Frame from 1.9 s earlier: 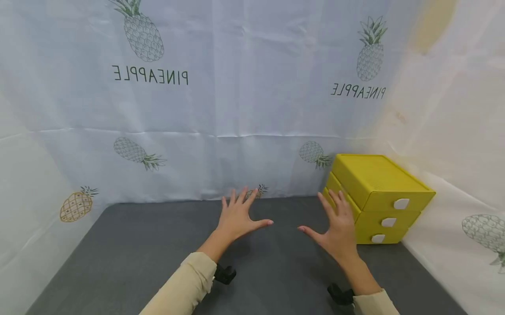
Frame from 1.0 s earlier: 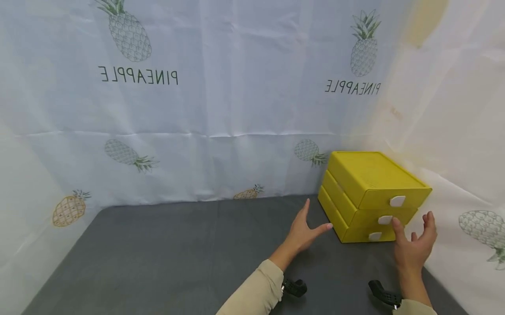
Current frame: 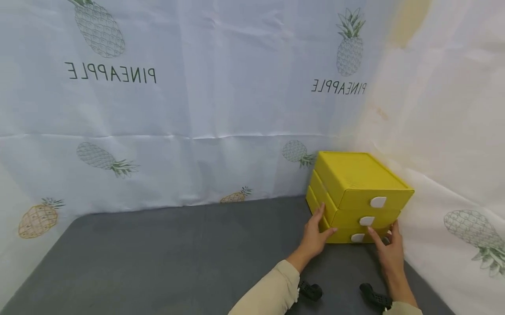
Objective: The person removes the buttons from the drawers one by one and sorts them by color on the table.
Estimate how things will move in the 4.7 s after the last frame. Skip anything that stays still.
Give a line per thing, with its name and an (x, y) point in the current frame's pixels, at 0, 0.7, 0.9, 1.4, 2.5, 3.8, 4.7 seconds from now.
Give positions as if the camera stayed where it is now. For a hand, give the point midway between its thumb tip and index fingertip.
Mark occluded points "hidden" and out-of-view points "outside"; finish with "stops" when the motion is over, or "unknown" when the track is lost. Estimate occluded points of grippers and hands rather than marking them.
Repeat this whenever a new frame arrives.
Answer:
yellow three-drawer cabinet: (357, 196) (332, 194) (323, 194) (305, 195) (261, 198) (217, 195) (218, 193)
yellow drawer with white handle: (375, 200) (342, 197) (332, 197) (311, 197) (264, 200) (218, 195) (220, 195)
yellow drawer with white handle: (365, 220) (333, 218) (324, 218) (302, 219) (258, 223) (214, 219) (217, 216)
left hand: (331, 217) (306, 211) (296, 209) (276, 209) (230, 216) (185, 216) (186, 216)
right hand: (382, 222) (358, 221) (349, 219) (330, 219) (287, 221) (247, 215) (248, 216)

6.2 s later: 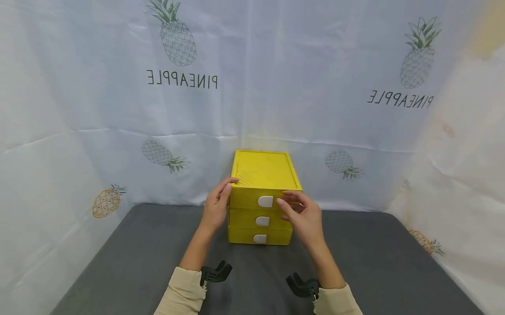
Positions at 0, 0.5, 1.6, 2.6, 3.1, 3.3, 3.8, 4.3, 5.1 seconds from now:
yellow drawer with white handle: (265, 199) (265, 201) (265, 215) (266, 227) stops
right hand: (279, 200) (267, 203) (267, 229) (269, 250) (271, 256) (272, 257) (283, 221) (272, 226) (278, 226)

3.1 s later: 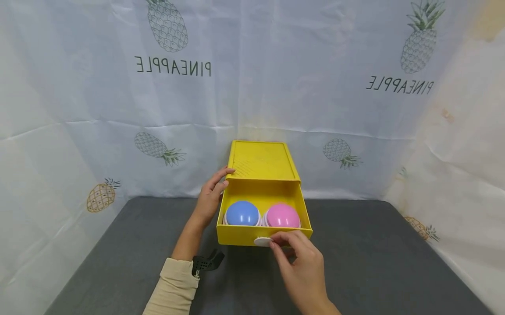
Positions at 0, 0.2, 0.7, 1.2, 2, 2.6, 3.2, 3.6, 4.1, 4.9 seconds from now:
pink button with white base: (282, 217) (282, 217) (282, 217) (282, 219) (285, 216) (293, 198) (329, 185) (318, 206) (316, 215) (317, 214)
right hand: (270, 246) (271, 248) (282, 212) (270, 216) (277, 216) (299, 196) (342, 181) (327, 199) (322, 210) (317, 217)

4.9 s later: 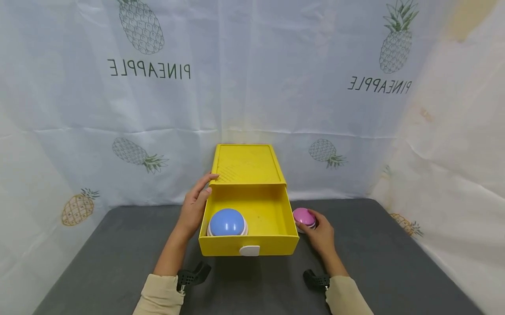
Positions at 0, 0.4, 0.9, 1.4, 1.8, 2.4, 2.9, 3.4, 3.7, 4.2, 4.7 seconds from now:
pink button with white base: (304, 219) (300, 208) stops
blue button with white base: (227, 223) (227, 223) (227, 223) (227, 223) (227, 223) (226, 224) (234, 222) (267, 199) (298, 194) (317, 201) (314, 213)
right hand: (305, 219) (301, 209) (304, 200) (285, 189) (237, 212) (223, 221) (225, 220) (269, 188) (303, 183) (324, 190) (319, 202)

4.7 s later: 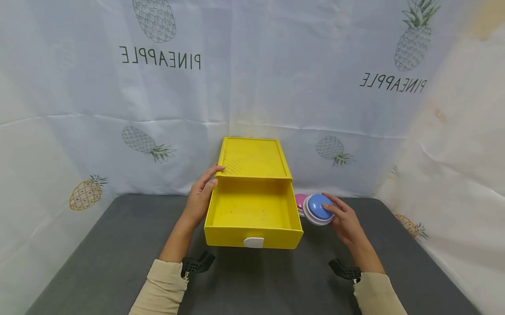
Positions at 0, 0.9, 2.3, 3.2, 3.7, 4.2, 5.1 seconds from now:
yellow drawer with white handle: (253, 220) (253, 220) (253, 220) (253, 220) (254, 220) (254, 215) (253, 191)
blue button with white base: (319, 209) (312, 225) stops
right hand: (324, 199) (313, 216) (320, 199) (270, 246) (257, 244) (258, 233) (256, 198)

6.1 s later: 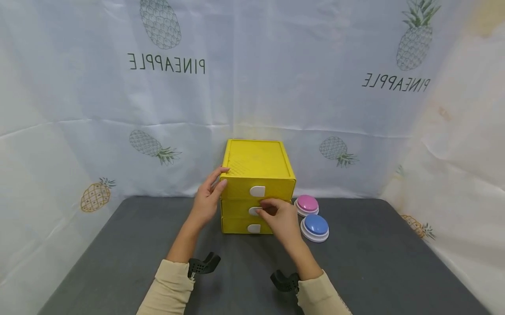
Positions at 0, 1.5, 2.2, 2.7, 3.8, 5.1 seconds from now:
yellow drawer with white handle: (255, 210) (256, 233) stops
green button with white base: hidden (270, 227) (270, 227) (270, 228) (272, 228) (298, 214)
right hand: (257, 210) (258, 254) (270, 219) (268, 226) (267, 228) (306, 207)

